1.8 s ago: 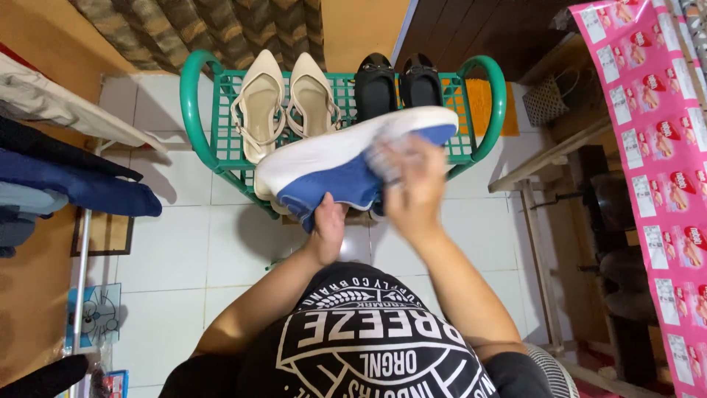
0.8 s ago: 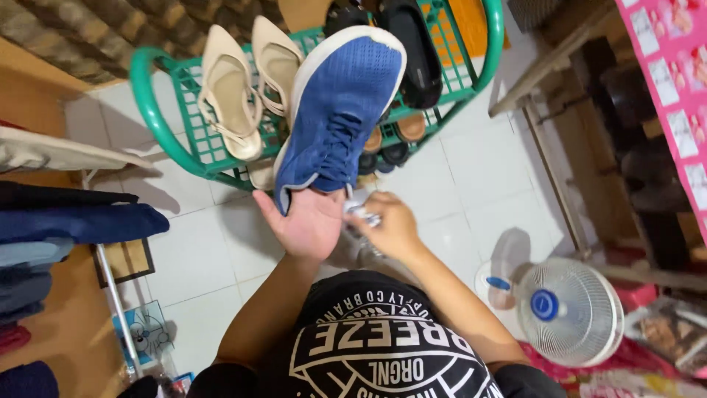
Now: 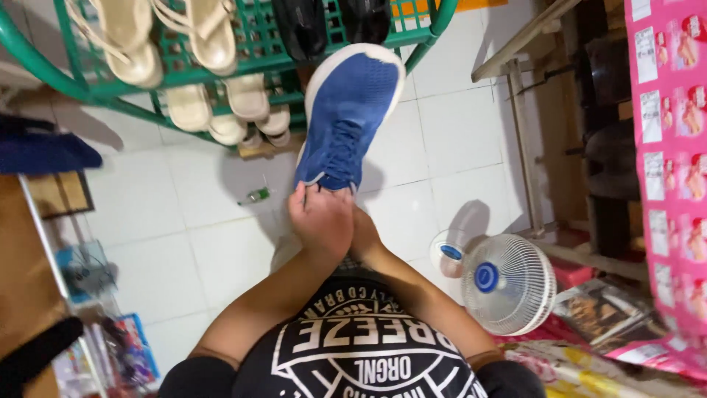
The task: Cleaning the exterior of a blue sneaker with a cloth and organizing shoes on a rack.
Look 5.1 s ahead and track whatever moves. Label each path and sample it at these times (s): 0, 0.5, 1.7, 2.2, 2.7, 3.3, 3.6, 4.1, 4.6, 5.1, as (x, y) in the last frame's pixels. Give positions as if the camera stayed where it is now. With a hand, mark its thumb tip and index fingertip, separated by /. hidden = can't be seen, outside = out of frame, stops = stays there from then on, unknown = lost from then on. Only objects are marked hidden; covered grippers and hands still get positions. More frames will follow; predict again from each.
blue sneaker with white sole: (347, 124) (322, 161) (313, 132) (313, 128) (313, 125) (325, 103) (325, 103) hidden hidden hidden
blue sneaker with white sole: hidden (338, 117) (338, 117) (338, 113) (341, 116) (359, 155) (371, 163) (361, 116) (351, 104) (351, 81)
black and white checkered cloth: (327, 257) (354, 257) (325, 165) (334, 142) (350, 134) (370, 192) (383, 230) hidden hidden hidden
left hand: (301, 195)/(318, 188) (321, 206)/(329, 199) (309, 148)/(300, 130) (302, 114)/(302, 111) (299, 119)/(292, 114) (345, 173)/(364, 171) (349, 187)/(376, 190) (363, 187)/(378, 165) (369, 200)/(380, 178) (365, 163)/(376, 167)
right hand: (329, 221)/(326, 203) (348, 227)/(342, 224) (326, 147)/(325, 148) (329, 122)/(334, 113) (347, 116)/(351, 111) (369, 204)/(378, 184) (385, 221)/(389, 210) (393, 207)/(399, 189) (382, 211)/(391, 206) (374, 188)/(381, 186)

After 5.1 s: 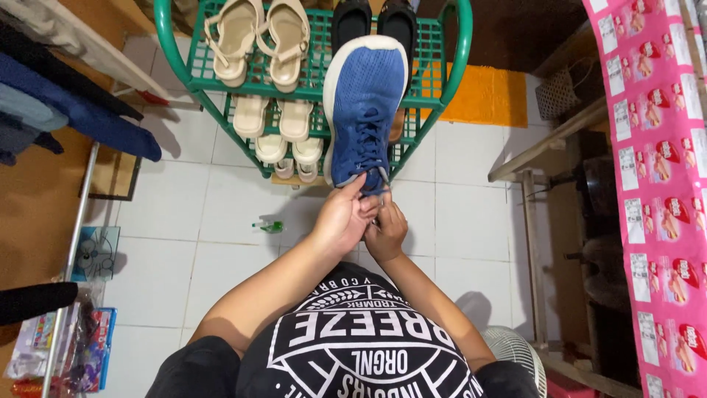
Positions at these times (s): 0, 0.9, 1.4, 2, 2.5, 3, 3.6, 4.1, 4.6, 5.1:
blue sneaker with white sole: (365, 114) (340, 129) (332, 139) (319, 153) (345, 150) (338, 143) (318, 145) (321, 127) (329, 138) (329, 103)
black and white checkered cloth: hidden (403, 123) (388, 107) (383, 119) (295, 167) (286, 167) (372, 110) (411, 92) (349, 124) (303, 150)
left hand: (361, 175)/(369, 181) (312, 142)/(329, 143) (328, 157)/(347, 160) (333, 179)/(342, 183) (327, 226)/(340, 176) (345, 196)/(353, 170) (330, 178)/(341, 167) (322, 167)/(329, 160) (322, 163)/(326, 150) (289, 140)/(288, 117)
right hand: (367, 211)/(373, 208) (396, 145)/(424, 122) (394, 130)/(389, 106) (392, 134)/(390, 101) (295, 192)/(291, 142) (307, 165)/(284, 133) (379, 122)/(373, 92) (417, 107)/(418, 73) (368, 135)/(357, 98) (320, 161)/(310, 131)

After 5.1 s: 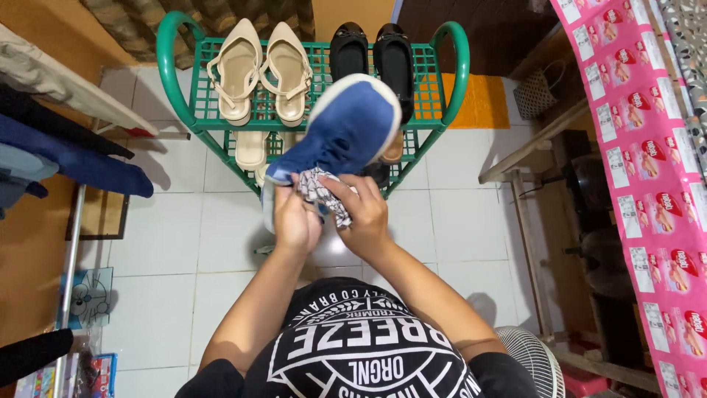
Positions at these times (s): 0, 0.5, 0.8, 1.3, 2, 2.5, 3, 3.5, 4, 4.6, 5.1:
blue sneaker with white sole: (340, 138) (350, 148) (341, 114) (344, 77) (357, 84) (337, 32) (345, 24) (335, 35) (372, 37) (377, 37) (367, 32)
black and white checkered cloth: (324, 192) (374, 148) (336, 192) (343, 124) (390, 41) (379, 121) (371, 132) (379, 135) (390, 141) (394, 146) (448, 90)
left hand: (305, 180)/(301, 156) (309, 172)/(322, 152) (291, 151)/(306, 137) (296, 113)/(317, 100) (321, 99)/(345, 89) (303, 66)/(326, 50) (329, 67)/(337, 57) (366, 127)/(342, 105) (358, 95)/(343, 66) (382, 150)/(367, 120) (374, 133)/(362, 118)
right hand: (340, 201)/(331, 175) (387, 157)/(390, 134) (348, 195)/(346, 175) (352, 136)/(358, 113) (386, 56)/(408, 25) (369, 127)/(404, 79) (368, 127)/(368, 111) (376, 134)/(373, 121) (393, 137)/(388, 129) (393, 141)/(396, 123) (444, 93)/(479, 55)

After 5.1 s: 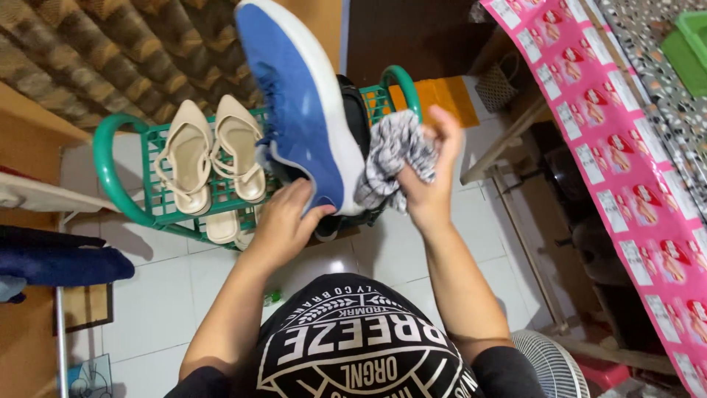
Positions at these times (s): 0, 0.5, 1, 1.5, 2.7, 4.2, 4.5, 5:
blue sneaker with white sole: (300, 111) (297, 95) (239, 130) (275, 110) (252, 115) (242, 117) (237, 115) (234, 117)
black and white checkered cloth: (394, 157) (312, 153) (311, 226) (302, 137) (311, 206) (304, 182) (297, 163) (311, 191)
left hand: (330, 209)/(315, 194) (323, 204)/(316, 198) (264, 185)/(263, 163) (313, 213)/(311, 210) (287, 189)/(283, 183) (178, 131)/(217, 100) (175, 124)/(212, 96) (163, 124)/(196, 95)
right hand: (392, 161)/(418, 119) (320, 173)/(322, 143) (328, 239)/(319, 216) (317, 164)/(301, 122) (324, 220)/(306, 199) (307, 198)/(295, 181) (297, 194)/(287, 168) (328, 204)/(302, 188)

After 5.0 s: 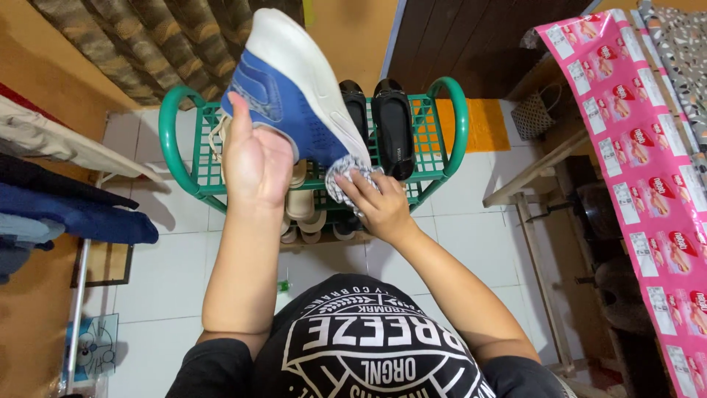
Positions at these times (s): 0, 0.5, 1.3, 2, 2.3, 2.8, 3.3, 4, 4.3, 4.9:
blue sneaker with white sole: (293, 97) (295, 80) (356, 63) (344, 98) (316, 117) (336, 105) (330, 114) (323, 116) (363, 132) (337, 106)
black and white checkered cloth: (348, 180) (345, 156) (369, 151) (384, 197) (379, 199) (331, 149) (359, 118) (324, 214) (398, 91) (313, 191)
left hand: (229, 93)/(261, 72) (221, 76)/(255, 53) (335, 160)/(351, 158) (282, 143)/(315, 132) (297, 147)/(319, 141) (316, 160)/(303, 128) (317, 157)/(294, 121) (294, 144)/(287, 120) (344, 165)/(326, 122) (317, 157)/(318, 148)
right hand: (361, 196)/(341, 176) (351, 184)/(337, 160) (358, 184)/(355, 128) (368, 199)/(371, 185) (370, 207)/(369, 182) (356, 176)/(339, 124) (357, 155)/(366, 103) (350, 226)/(323, 196) (394, 124)/(395, 79) (334, 212)/(310, 172)

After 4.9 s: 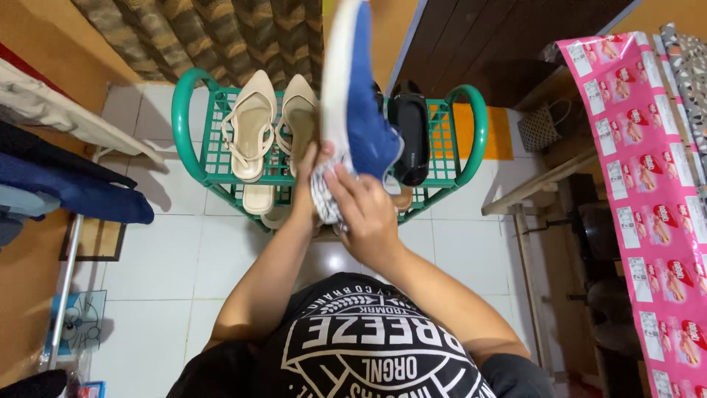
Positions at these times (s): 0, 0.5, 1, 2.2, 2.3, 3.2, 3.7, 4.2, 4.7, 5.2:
blue sneaker with white sole: (356, 105) (314, 102) (320, 102) (360, 164) (363, 155) (325, 129) (325, 141) (261, 187) (162, 248) (175, 294)
black and white checkered cloth: (328, 193) (331, 197) (344, 231) (430, 105) (398, 113) (390, 187) (422, 205) (331, 242) (262, 309) (266, 340)
left hand: (330, 155)/(331, 145) (283, 131)/(310, 121) (288, 128)/(322, 117) (327, 165)/(350, 167) (331, 161)/(351, 163) (292, 148)/(313, 139) (308, 172)/(284, 144) (256, 260)/(234, 235) (151, 308)/(134, 292) (160, 334)/(155, 323)
right hand: (346, 215)/(328, 175) (347, 226)/(329, 190) (349, 234)/(340, 220) (428, 146)/(428, 100) (409, 139)/(403, 100) (395, 194)/(383, 177) (362, 199)/(360, 187) (310, 252)/(311, 229) (259, 312)/(258, 285) (271, 328)/(271, 323)

